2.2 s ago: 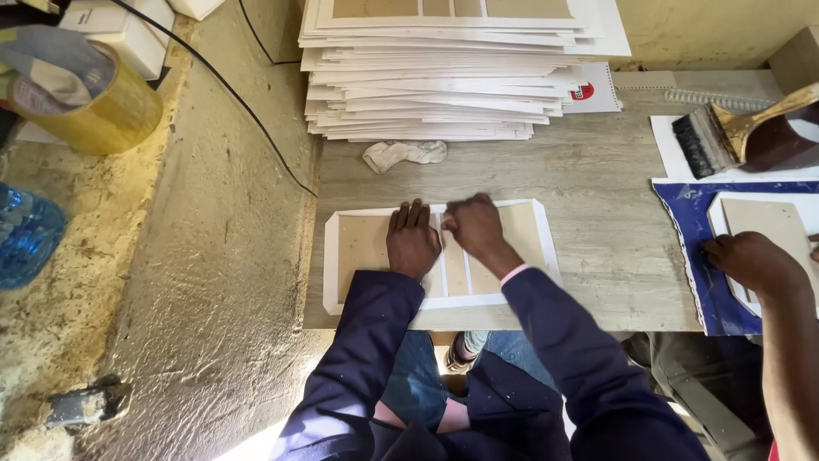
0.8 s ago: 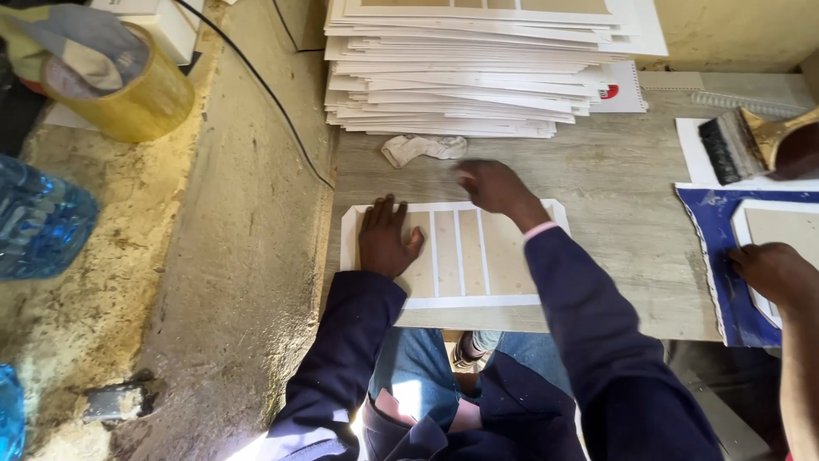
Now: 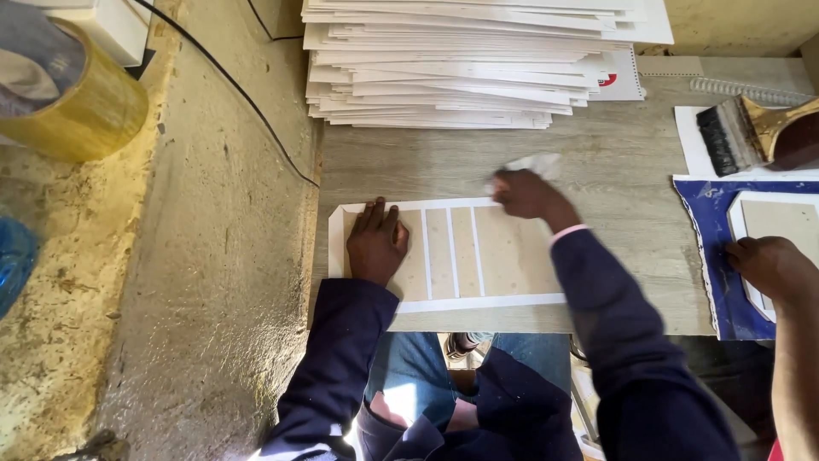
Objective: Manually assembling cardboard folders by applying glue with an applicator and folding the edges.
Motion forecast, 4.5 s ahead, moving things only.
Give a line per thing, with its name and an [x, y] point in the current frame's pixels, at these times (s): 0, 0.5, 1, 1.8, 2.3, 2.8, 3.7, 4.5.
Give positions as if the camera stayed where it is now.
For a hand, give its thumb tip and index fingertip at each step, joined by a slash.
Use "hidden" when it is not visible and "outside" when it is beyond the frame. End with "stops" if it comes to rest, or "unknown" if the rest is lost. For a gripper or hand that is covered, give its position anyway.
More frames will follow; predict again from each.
white paper-covered cardboard folder: [450, 254] [451, 255] [447, 256] [450, 255] [445, 322] [449, 313] [459, 302] [463, 310]
crumpled white cloth: [527, 172] [515, 171] [398, 170] [489, 146] stops
left hand: [398, 223]/[397, 206] [392, 224]/[394, 208] [397, 233]/[394, 222] [393, 329]/[391, 334] [364, 281]/[344, 268] [367, 225]/[369, 211] [398, 202]/[397, 192] [398, 221]/[400, 212]
right hand: [501, 202]/[502, 190] [500, 210]/[504, 199] [395, 208]/[399, 198] [472, 202]/[485, 190] [468, 257]/[471, 261] [485, 191]/[482, 186] [523, 189]/[518, 194] [524, 200]/[519, 203]

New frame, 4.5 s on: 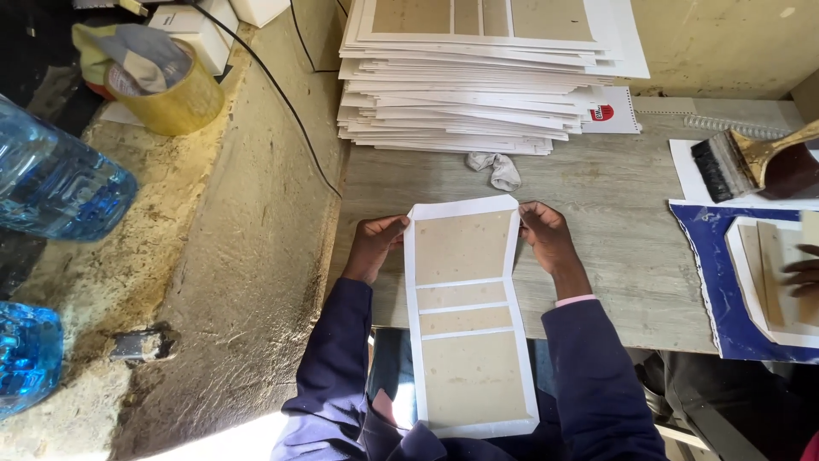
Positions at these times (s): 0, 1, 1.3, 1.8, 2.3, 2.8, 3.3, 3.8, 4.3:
white paper-covered cardboard folder: [465, 310] [465, 313] [467, 310] [469, 312] [466, 310] [467, 311] [468, 314] [467, 289] [480, 298]
crumpled white cloth: [495, 168] [495, 168] [495, 168] [495, 168] [495, 168] [444, 190] [573, 173] stops
left hand: [409, 220]/[411, 214] [432, 230]/[430, 214] [431, 234]/[435, 216] [430, 232]/[435, 217] [431, 233]/[436, 214] [429, 232]/[435, 221] [418, 227]/[428, 223] [403, 233]/[409, 227] [404, 210]/[421, 208]
right hand: [523, 210]/[518, 212] [438, 235]/[446, 225] [451, 239]/[455, 216] [501, 216]/[501, 214] [495, 222]/[497, 220] [458, 221]/[458, 222] [452, 294]/[436, 298] [508, 305]/[503, 296] [522, 226]/[522, 225]

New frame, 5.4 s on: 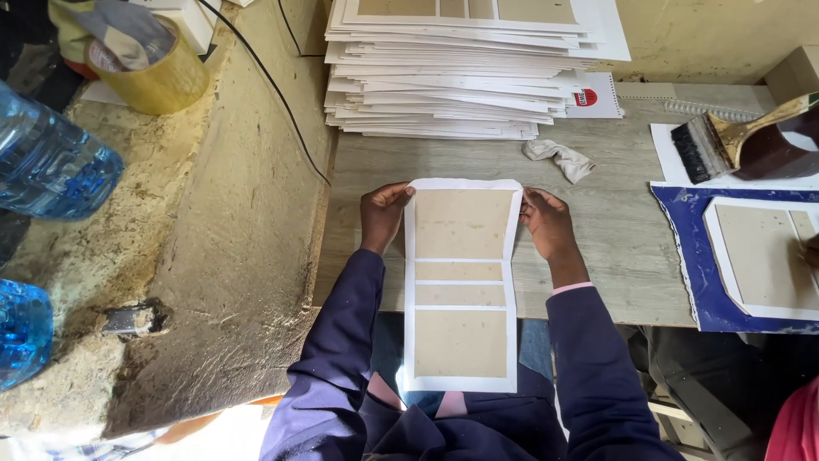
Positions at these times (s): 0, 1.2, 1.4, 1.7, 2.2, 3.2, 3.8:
crumpled white cloth: [559, 158] [559, 158] [559, 158] [559, 158] [559, 158] [462, 183] [579, 213]
left hand: [411, 189]/[411, 181] [410, 193]/[418, 190] [414, 192]/[416, 190] [421, 210]/[428, 201] [432, 213]/[437, 199] [430, 215]/[434, 206] [398, 323]/[402, 315]
right hand: [525, 190]/[519, 189] [520, 190]/[511, 186] [491, 199]/[488, 188] [433, 213]/[442, 193] [447, 218]/[452, 196] [444, 199]/[443, 200] [567, 218]/[563, 217]

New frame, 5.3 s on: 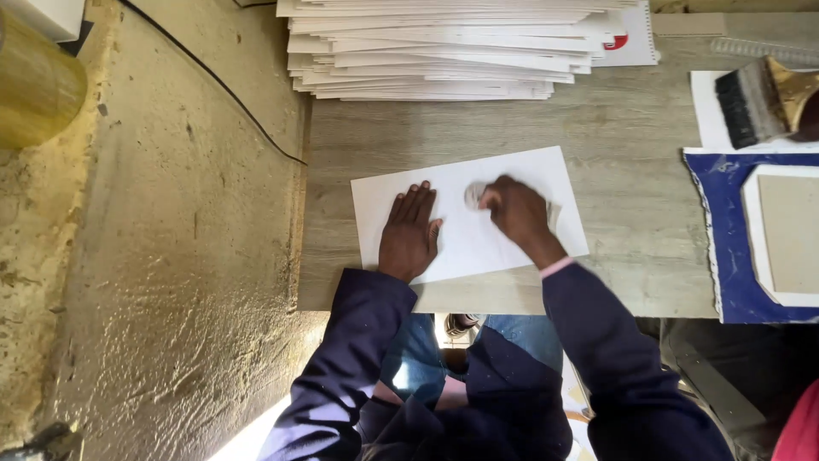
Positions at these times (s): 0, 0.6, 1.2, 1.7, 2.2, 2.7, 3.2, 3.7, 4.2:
white paper-covered cardboard folder: [468, 215] [466, 213] [465, 212] [469, 216] [467, 215] [467, 217] [469, 216] [448, 226] [460, 215]
crumpled white cloth: [484, 197] [501, 243] [475, 235] [460, 161] [432, 189] [524, 178] [481, 145] [488, 244] [561, 210]
left hand: [441, 217]/[434, 191] [437, 212]/[432, 190] [435, 210]/[431, 188] [426, 210]/[415, 186] [424, 212]/[411, 185] [417, 211]/[411, 187] [411, 210]/[409, 187] [425, 211]/[421, 190] [441, 221]/[429, 198]
right hand: [492, 204]/[487, 206] [508, 262]/[503, 260] [480, 261]/[473, 257] [464, 176]/[463, 179] [443, 194]/[443, 191] [536, 188]/[540, 185] [488, 157]/[486, 149] [495, 261]/[494, 256] [568, 220]/[570, 219]

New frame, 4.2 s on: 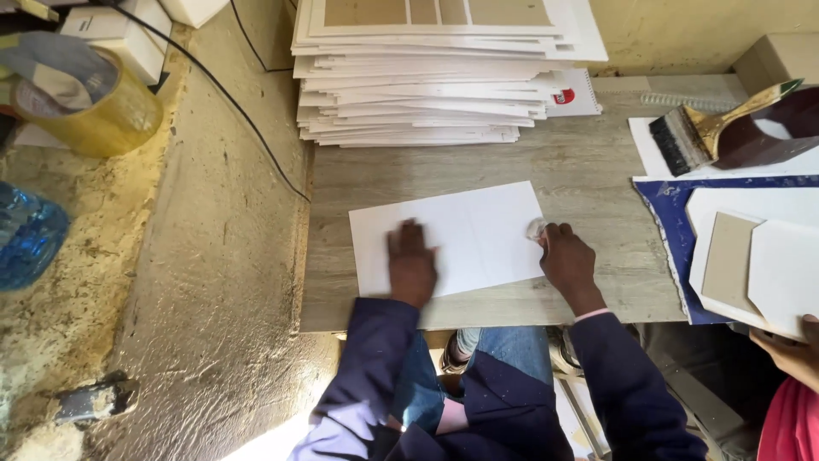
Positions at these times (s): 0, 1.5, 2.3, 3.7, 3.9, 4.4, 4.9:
white paper-covered cardboard folder: [450, 241] [449, 244] [457, 248] [675, 14] outside [449, 2] outside
crumpled white cloth: [537, 232] [516, 227] [453, 292] [370, 254] stops
left hand: [434, 246]/[422, 227] [404, 273]/[398, 249] [452, 309]/[439, 303] [368, 269]/[362, 269] stops
right hand: [545, 241]/[547, 241] [516, 241]/[518, 248] [458, 281]/[453, 283] [700, 79]/[708, 31] outside [382, 47]/[382, 25] [382, 30]/[367, 29]

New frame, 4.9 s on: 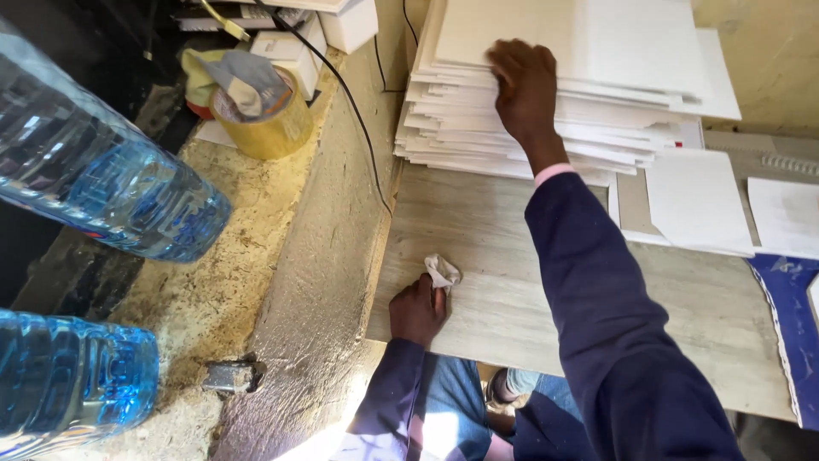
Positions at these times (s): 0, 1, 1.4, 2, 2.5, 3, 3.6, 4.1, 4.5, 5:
white paper-covered cardboard folder: [566, 41] [608, 63] stops
crumpled white cloth: [442, 271] [438, 273] [439, 254] [495, 190] stops
white paper-covered cardboard folder: [683, 201] [674, 208] [690, 252] [605, 368] [547, 359] [572, 358] [548, 348] [525, 308] stops
left hand: [440, 288]/[431, 285] [440, 287]/[432, 288] [448, 261]/[437, 282] [514, 407]/[514, 393] [480, 348]/[480, 339] [467, 327]/[463, 315] [453, 282]/[450, 277] [447, 247]/[447, 237] [502, 278]/[508, 267] [511, 277]/[514, 257]
right hand: [503, 67]/[489, 64] [720, 216]/[750, 229] [724, 290]/[719, 311] [665, 368]/[659, 349] [600, 357]/[586, 328] [682, 339]/[627, 325] [630, 303]/[624, 295] [544, 275]/[566, 256] [511, 274]/[526, 246] [516, 276]/[518, 269]

